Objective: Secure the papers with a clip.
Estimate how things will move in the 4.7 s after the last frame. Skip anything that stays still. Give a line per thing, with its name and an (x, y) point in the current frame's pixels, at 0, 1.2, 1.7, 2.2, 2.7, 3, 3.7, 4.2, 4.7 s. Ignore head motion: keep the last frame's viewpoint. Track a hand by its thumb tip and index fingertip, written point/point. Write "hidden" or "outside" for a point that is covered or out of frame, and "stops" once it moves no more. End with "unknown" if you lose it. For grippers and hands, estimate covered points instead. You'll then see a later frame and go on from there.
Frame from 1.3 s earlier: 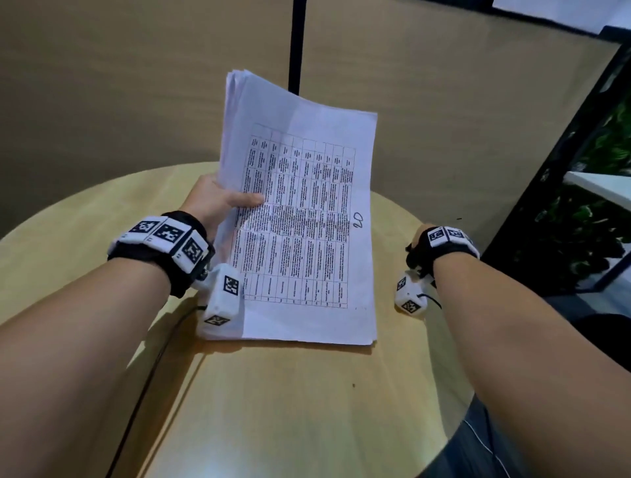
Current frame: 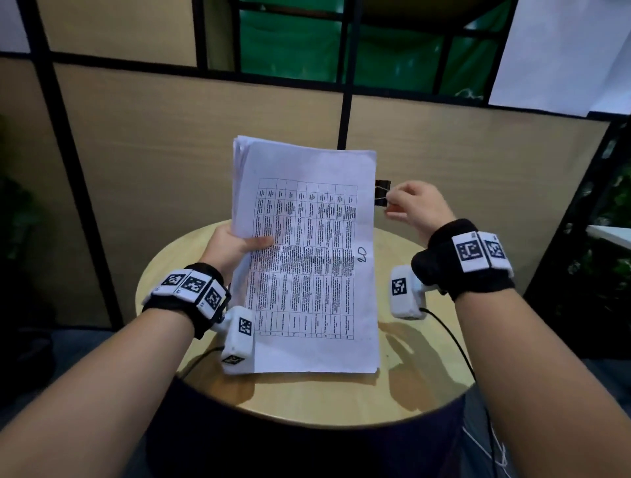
stack of printed papers: (306, 258) (310, 254) (320, 257) (318, 251) (322, 253) (322, 249) (302, 206) (317, 270) (312, 280)
black binder clip: (383, 193) (326, 130) (344, 142) (324, 133) (328, 138) (327, 132) (301, 99) (319, 227) (312, 243)
left hand: (274, 241)/(269, 226) (281, 234)/(267, 227) (286, 232)/(277, 225) (295, 229)/(278, 221) (293, 235)/(284, 215) (299, 231)/(284, 212) (274, 194)/(262, 182) (276, 279)/(279, 268) (275, 294)/(274, 275)
right hand: (390, 195)/(392, 196) (331, 124)/(329, 117) (350, 129)/(342, 114) (335, 122)/(341, 126) (321, 165)/(328, 132) (303, 161)/(316, 119) (345, 221)/(345, 220) (356, 262)/(360, 279) (360, 310)/(362, 302)

